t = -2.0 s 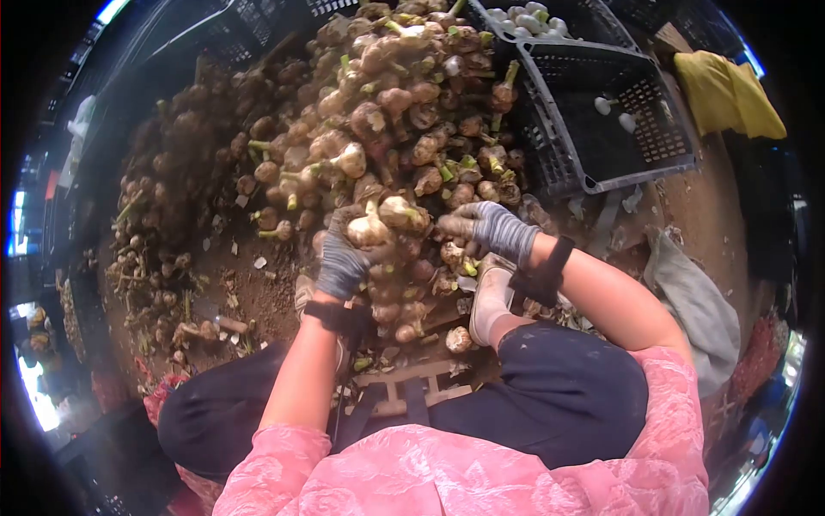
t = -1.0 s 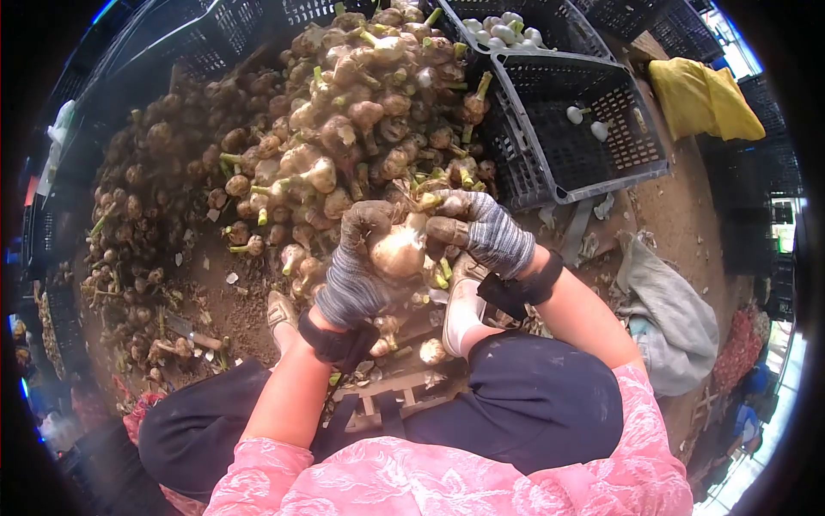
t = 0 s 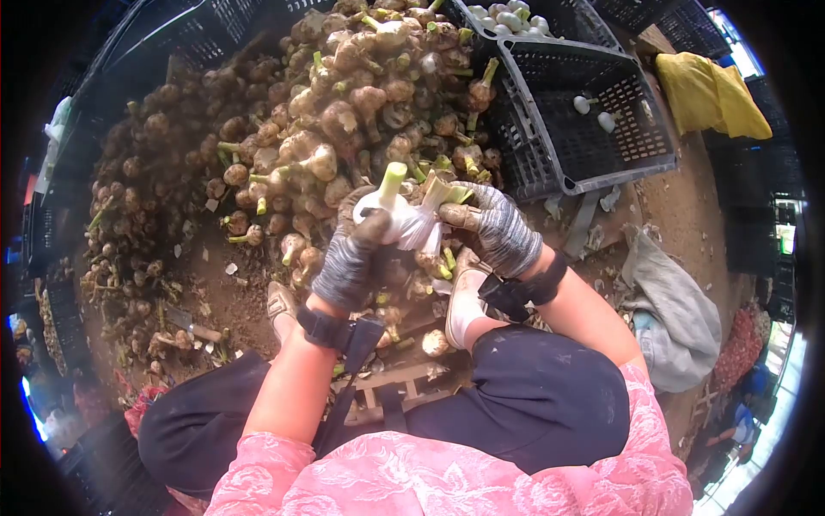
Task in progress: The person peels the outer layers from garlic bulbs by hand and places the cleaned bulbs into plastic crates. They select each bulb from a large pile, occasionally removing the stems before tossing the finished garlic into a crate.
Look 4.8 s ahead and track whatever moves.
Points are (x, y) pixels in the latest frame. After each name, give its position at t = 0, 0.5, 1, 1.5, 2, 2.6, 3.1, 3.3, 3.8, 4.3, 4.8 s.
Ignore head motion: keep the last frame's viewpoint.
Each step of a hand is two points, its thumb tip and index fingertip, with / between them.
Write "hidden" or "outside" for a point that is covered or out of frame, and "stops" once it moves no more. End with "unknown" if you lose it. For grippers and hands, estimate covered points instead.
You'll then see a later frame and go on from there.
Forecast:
garlic bulb with short green stem: (383, 217) (407, 237) (418, 234) (374, 233) (393, 254) (402, 246) (392, 240) (369, 246) (380, 249) (384, 236) (453, 220)
left hand: (363, 208)/(397, 201) (416, 254)/(420, 223) (432, 268)/(415, 202) (338, 208)/(390, 199) (365, 226)/(394, 213) (399, 238)/(403, 211) (373, 223)/(388, 200) (332, 216)/(366, 199) (342, 221)/(382, 213) (363, 209)/(380, 207) (372, 219)/(383, 228)
right hand: (444, 210)/(428, 200) (522, 201)/(516, 193) (448, 229)/(444, 213) (463, 211)/(465, 201) (420, 235)/(411, 228) (420, 245)/(418, 216) (418, 248)/(417, 236) (434, 229)/(433, 224) (411, 275)/(402, 262) (452, 257)/(444, 236) (458, 240)/(445, 198)

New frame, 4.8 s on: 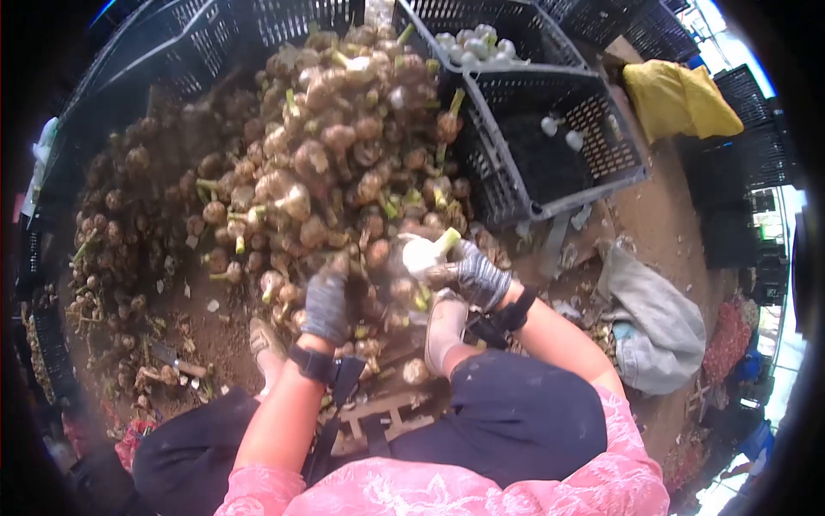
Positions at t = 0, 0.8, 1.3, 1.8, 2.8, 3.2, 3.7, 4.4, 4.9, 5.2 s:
garlic bulb with short green stem: (423, 255) (436, 13) hidden hidden hidden hidden hidden hidden hidden hidden
garlic bulb with thick green stem: hidden hidden (385, 139) (330, 204) (323, 468) (352, 497) (362, 384) (340, 392) (388, 392) (392, 424)
left hand: (345, 258)/(356, 265) (366, 271)/(368, 278) (342, 259)/(336, 248) (325, 255)/(315, 240) (416, 483)/(276, 390) outside/(423, 418) (380, 431)/(370, 323) (315, 442)/(351, 318) (412, 421)/(401, 328) (419, 441)/(417, 365)
right hand: (428, 275)/(414, 234) (384, 128)/(396, 123) (388, 127)/(393, 117) (336, 209)/(328, 200) (375, 514)/(352, 451) outside/(383, 499) (428, 416)/(430, 365) (514, 343)/(501, 303) (430, 445)/(450, 382) (437, 483)/(448, 427)

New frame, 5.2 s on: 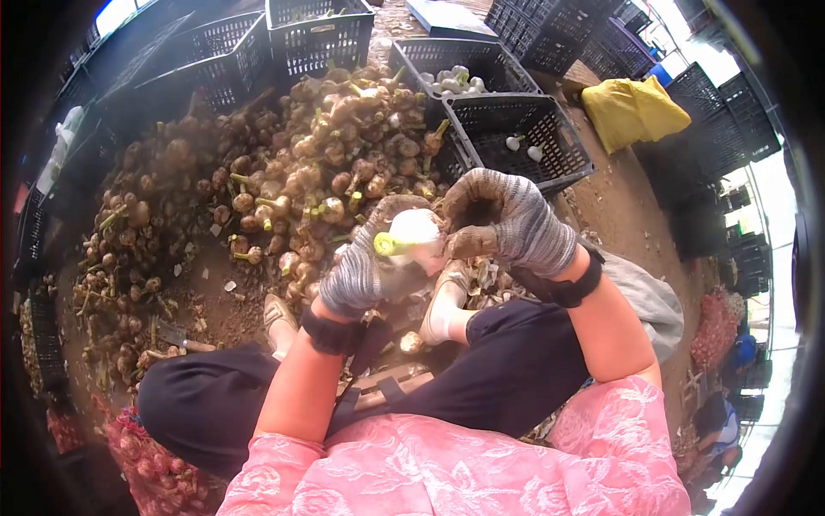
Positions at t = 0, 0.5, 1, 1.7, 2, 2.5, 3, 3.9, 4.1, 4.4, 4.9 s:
garlic bulb with thick green stem: (416, 237) (414, 242) (400, 220) (379, 227) (349, 233) (384, 230) (400, 232) (392, 228) (374, 225) (393, 234) (399, 239)
left hand: (432, 274)/(428, 214) (422, 275)/(420, 211) (397, 229)/(410, 203) (338, 196)/(387, 200) (319, 206)/(345, 185) (372, 211)/(392, 200) (400, 208)/(405, 198) (366, 208)/(386, 195) (333, 198)/(374, 184) (377, 212)/(398, 199) (368, 212)/(401, 201)
right hand: (449, 253)/(449, 216) (461, 200)/(465, 194) (435, 220)/(433, 205) (438, 201)/(435, 193) (458, 198)/(465, 198) (400, 273)/(400, 201) (407, 261)/(428, 210) (420, 245)/(428, 233) (438, 220)/(447, 216) (399, 270)/(423, 243) (414, 266)/(427, 245)

